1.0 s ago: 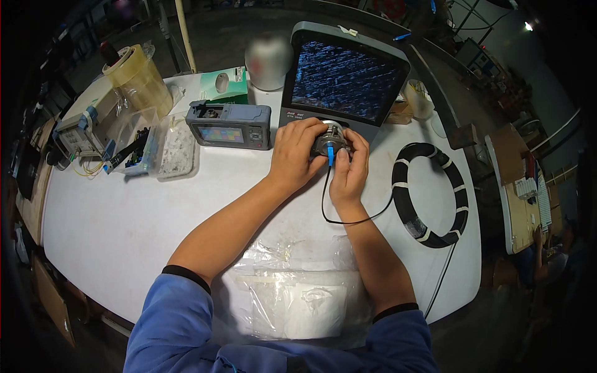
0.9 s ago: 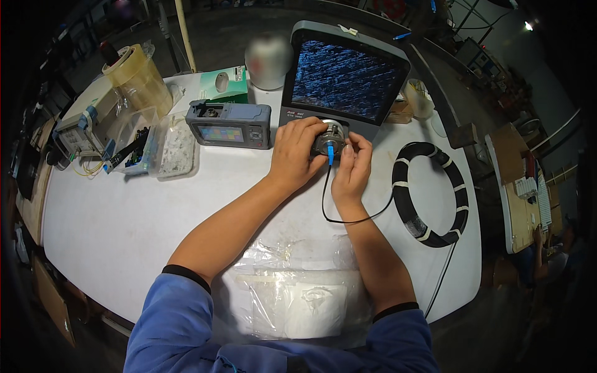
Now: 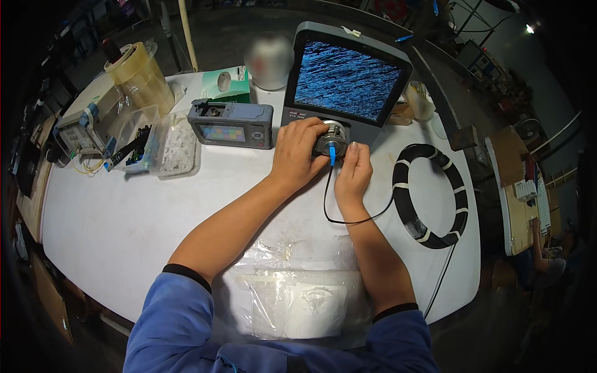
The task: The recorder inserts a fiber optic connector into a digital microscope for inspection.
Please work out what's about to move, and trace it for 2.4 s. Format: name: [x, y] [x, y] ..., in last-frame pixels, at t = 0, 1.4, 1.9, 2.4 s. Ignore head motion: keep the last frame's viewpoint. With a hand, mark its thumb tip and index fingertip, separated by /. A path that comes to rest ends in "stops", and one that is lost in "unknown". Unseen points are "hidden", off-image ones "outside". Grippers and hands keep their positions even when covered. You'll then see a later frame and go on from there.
right hand: [352, 145]/[345, 150] [350, 147]/[345, 145] [347, 146]/[344, 136] [346, 146]/[344, 136]

